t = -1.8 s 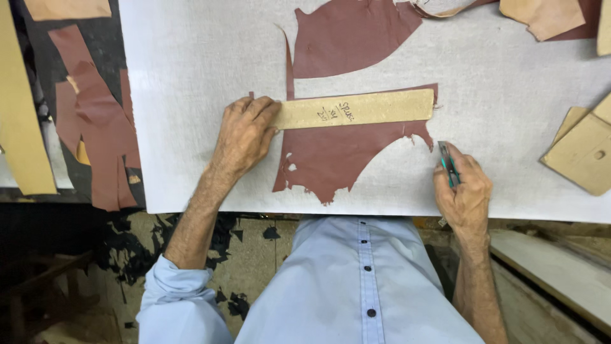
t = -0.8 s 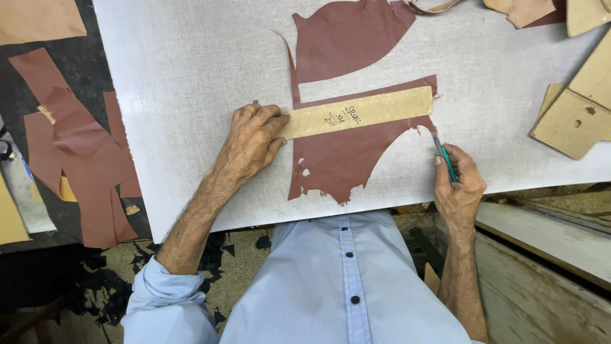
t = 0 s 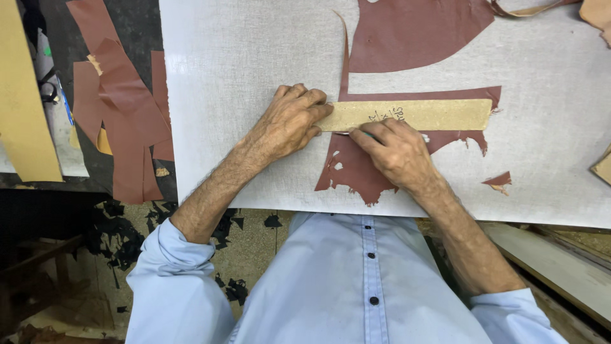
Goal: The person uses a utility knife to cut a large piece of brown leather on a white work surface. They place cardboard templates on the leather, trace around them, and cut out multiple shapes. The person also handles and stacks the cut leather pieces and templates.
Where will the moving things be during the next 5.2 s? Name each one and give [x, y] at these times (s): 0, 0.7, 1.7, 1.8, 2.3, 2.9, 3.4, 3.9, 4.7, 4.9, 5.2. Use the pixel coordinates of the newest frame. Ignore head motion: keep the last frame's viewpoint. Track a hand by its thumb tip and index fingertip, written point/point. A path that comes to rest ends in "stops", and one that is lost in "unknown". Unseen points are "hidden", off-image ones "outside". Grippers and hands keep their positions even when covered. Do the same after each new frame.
teal utility knife: [387, 137] [467, 147] [490, 159] [487, 140] [477, 170] [355, 110] [365, 181] [397, 180] [424, 178] [424, 177] [420, 174]
long straight cardboard template: [384, 116] [389, 118] [279, 31] [274, 41] stops
rectangular brown leather strip: [415, 96] [415, 96] [415, 96] [415, 96] [415, 96] [415, 96] [415, 96] [424, 111] [146, 81] [146, 97] [146, 97]
ragged triangular brown leather piece: [368, 170] [368, 170] [368, 170] [368, 170] [368, 170] [368, 170] [368, 170] [379, 167] [391, 162] [390, 164] [382, 166]
left hand: [318, 133]/[329, 110] [307, 128]/[320, 119] [260, 115]/[248, 87] [299, 116]/[296, 95] [343, 100]/[347, 82] [345, 93]/[352, 79] [347, 92]/[350, 79] [393, 119]/[387, 107] [148, 104]/[123, 71] [139, 129]/[98, 109] [289, 283]/[310, 253]
right hand: [372, 140]/[358, 133] [416, 147]/[405, 138] [483, 153]/[495, 142] [482, 131]/[493, 119] [473, 173]/[480, 161] [355, 120]/[358, 102] [360, 181]/[366, 166] [379, 170]/[393, 165] [403, 152]/[412, 159] [404, 154]/[412, 161] [400, 158]/[408, 159]

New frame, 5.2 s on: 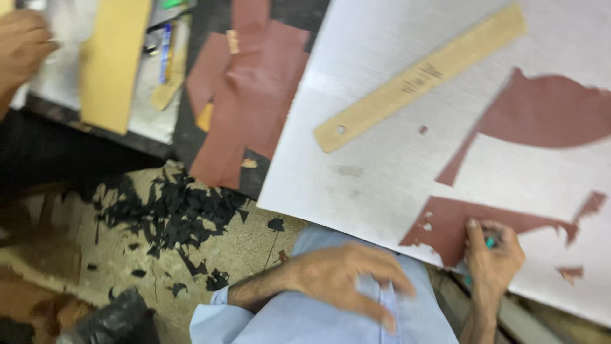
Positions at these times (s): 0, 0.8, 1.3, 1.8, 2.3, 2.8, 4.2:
teal utility knife: [490, 243] [568, 244] [565, 240] [584, 229] [567, 227] [570, 224] [607, 234]
ragged triangular brown leather piece: [458, 225] [472, 232] [465, 227] [457, 222] stops
rounded brown leather piece with thin tail: [544, 113] [544, 113] [544, 113] [544, 113] [545, 114] [545, 112] [514, 166]
left hand: [384, 327]/[402, 300] [423, 216]/[417, 200] [417, 192]/[417, 171] [458, 143]/[447, 118] [406, 140]/[407, 150] [483, 113]/[477, 98] [472, 148]/[474, 130]
right hand: [473, 221]/[479, 224] [551, 232]/[563, 234] [551, 227]/[556, 231] [574, 216]/[575, 222] [561, 217]/[557, 227] [560, 216]/[557, 223] [605, 224]/[605, 221]

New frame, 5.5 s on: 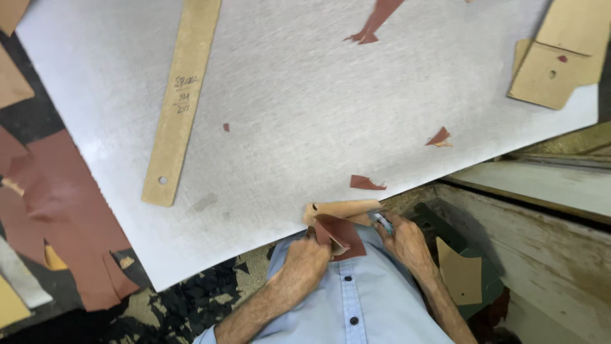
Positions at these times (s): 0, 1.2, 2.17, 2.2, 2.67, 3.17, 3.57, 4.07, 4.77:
teal utility knife: [383, 223] [524, 87] [414, 90] [410, 90] [415, 96] [453, 92] [486, 88] [511, 56] [507, 50]
large irregular brown leather piece with hole: hidden outside [266, 179] [263, 180] [270, 173] [445, 68] [391, 89] [377, 94] [388, 85]
left hand: [319, 264]/[320, 258] outside [163, 158]/[148, 165] [167, 159]/[148, 161] [182, 158]/[175, 156] [310, 103]/[302, 105] [317, 133]/[278, 118] [461, 130]/[427, 65] [330, 129]/[281, 90]
right hand: [377, 225]/[383, 214] [495, 90]/[516, 69] [383, 95]/[403, 59] [380, 97]/[400, 62] [400, 102]/[408, 105] outside [457, 95]/[484, 73] [487, 70]/[510, 45] [380, 80]/[424, 23]

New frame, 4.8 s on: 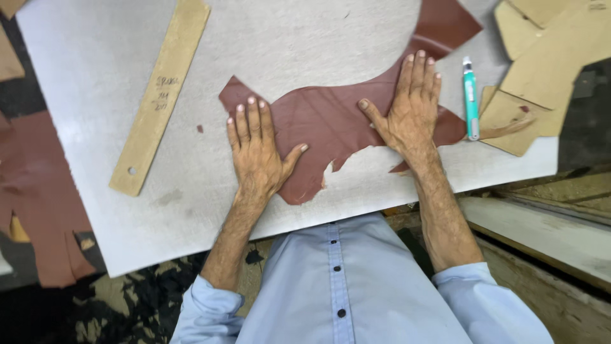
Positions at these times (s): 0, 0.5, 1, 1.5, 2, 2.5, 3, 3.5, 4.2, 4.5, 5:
curved cardboard template with hole: outside outside outside outside [573, 69] [415, 184] [314, 137] [313, 134] [320, 128] stops
large irregular brown leather piece with hole: [348, 117] [363, 124] stops
left hand: [304, 147]/[260, 105] [298, 187]/[263, 134] [301, 213]/[272, 165] [433, 196]/[428, 161] [351, 185]/[320, 158] [334, 221]/[326, 193] [247, 145]/[242, 128] [249, 159]/[242, 129] [248, 157]/[244, 136] [247, 157]/[244, 138] [243, 155]/[241, 139]
right hand: [357, 108]/[405, 61] [337, 167]/[378, 125] [413, 151]/[430, 133] [521, 38]/[509, 38] [574, 71]/[610, 46] [390, 200]/[404, 179] [294, 195]/[294, 182] [349, 187]/[347, 176] [347, 195]/[342, 188] [346, 195]/[342, 190] [345, 198]/[341, 196]

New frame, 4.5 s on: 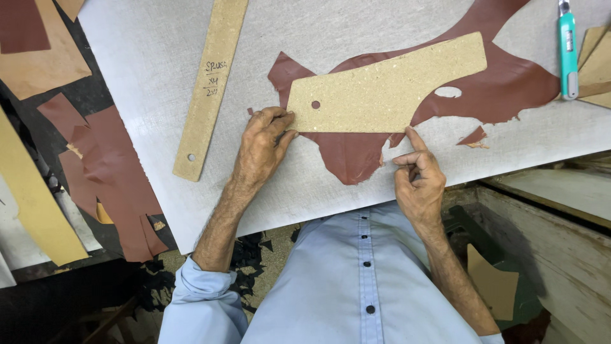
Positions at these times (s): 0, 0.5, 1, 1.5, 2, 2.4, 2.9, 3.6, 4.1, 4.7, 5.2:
curved cardboard template with hole: [384, 90] [381, 92] [383, 90] [381, 91] [376, 88] [377, 86] [376, 84] [375, 85] [372, 89] [372, 94] [384, 87]
large irregular brown leather piece with hole: [444, 84] [444, 84] [444, 84] [444, 84] [435, 100] [436, 104] [433, 105] [428, 104] [424, 107] [424, 107] [431, 104]
left hand: [296, 136]/[292, 117] [292, 134]/[289, 118] [291, 136]/[287, 119] [291, 133]/[286, 116] [294, 76]/[276, 58] [292, 66]/[286, 61] [298, 99]/[284, 97] [290, 124]/[296, 133] [262, 144]/[266, 151] [297, 127]/[293, 117] [339, 119]/[311, 91]
right hand: [402, 170]/[398, 164] [402, 174]/[398, 171] [397, 173]/[393, 173] [405, 152]/[411, 141] [328, 115]/[320, 96] [332, 120]/[323, 102] [331, 118]/[322, 102] [325, 123]/[315, 103] [324, 124]/[315, 101] [461, 70]/[452, 62] [500, 75]/[534, 62]

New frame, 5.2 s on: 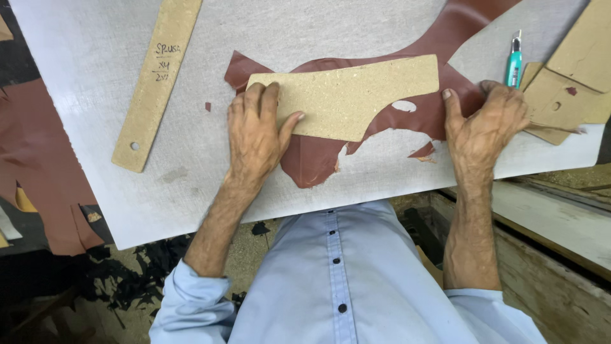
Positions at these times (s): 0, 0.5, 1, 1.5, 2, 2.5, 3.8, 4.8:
curved cardboard template with hole: [342, 96] [343, 99] [343, 97] [344, 100] [348, 99] [348, 96] [351, 97] [355, 94]
left hand: [299, 120]/[272, 89] [318, 126]/[279, 89] [310, 130]/[276, 92] [308, 134]/[277, 97] [311, 135]/[279, 98] [310, 135]/[278, 97] [317, 134]/[284, 99] [253, 130]/[257, 123]
right hand: [451, 95]/[480, 87] [473, 92]/[481, 98] [430, 123]/[422, 93] [437, 134]/[431, 99] [437, 132]/[432, 95] [436, 127]/[432, 90] [439, 128]/[435, 90] [450, 123]/[441, 90]

